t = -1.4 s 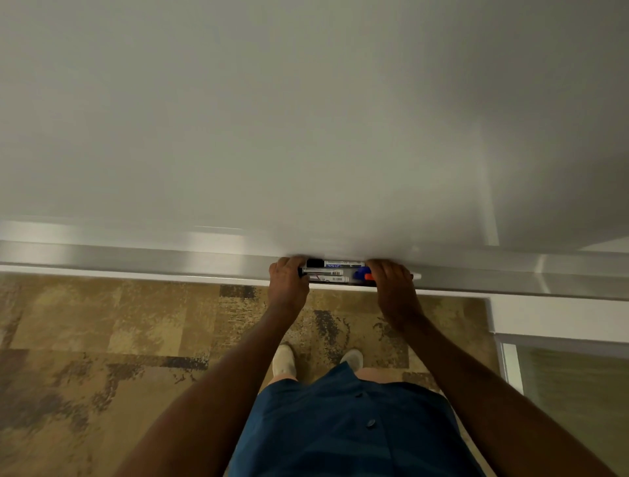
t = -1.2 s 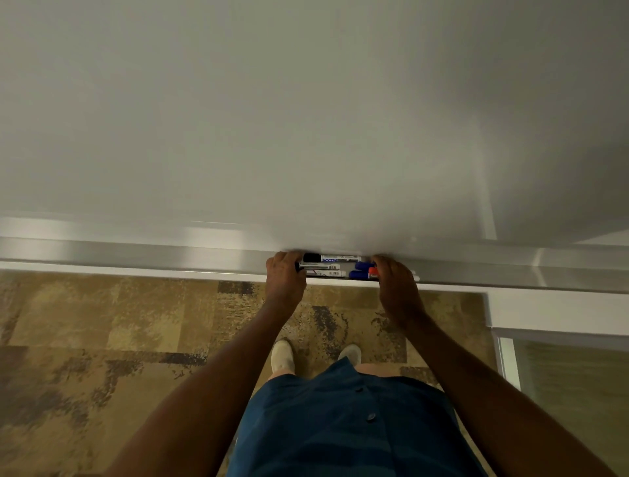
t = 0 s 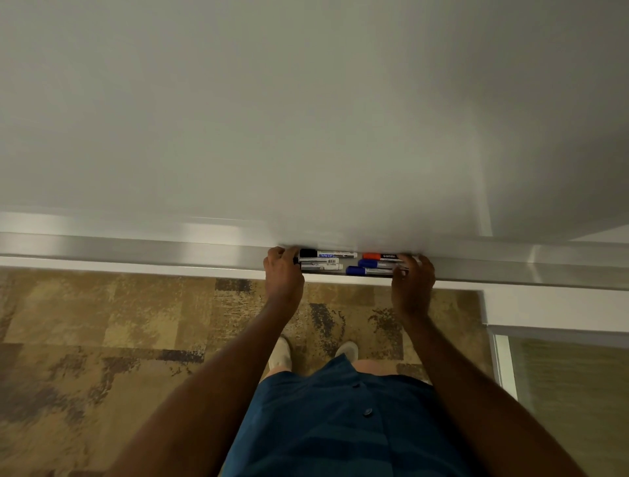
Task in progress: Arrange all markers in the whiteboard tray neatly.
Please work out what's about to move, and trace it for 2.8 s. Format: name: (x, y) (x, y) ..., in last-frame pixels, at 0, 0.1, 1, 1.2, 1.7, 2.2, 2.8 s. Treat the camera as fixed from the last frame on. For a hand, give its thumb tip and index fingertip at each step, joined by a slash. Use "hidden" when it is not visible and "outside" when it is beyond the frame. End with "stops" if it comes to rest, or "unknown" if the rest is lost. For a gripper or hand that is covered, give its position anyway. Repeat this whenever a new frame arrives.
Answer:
bunch of whiteboard markers: (350, 263) (353, 263) (341, 263) (317, 263) (224, 257) (171, 255) (171, 254)
left hand: (293, 265)/(297, 248) (293, 265)/(300, 249) (288, 260)/(297, 254) (259, 263)/(271, 255) (168, 256)/(183, 250) (110, 255)/(127, 242) (113, 252)/(124, 244)
right hand: (398, 270)/(402, 256) (401, 270)/(405, 256) (391, 274)/(384, 253) (369, 273)/(361, 252) (277, 266)/(278, 249) (223, 270)/(225, 246) (224, 269)/(224, 245)

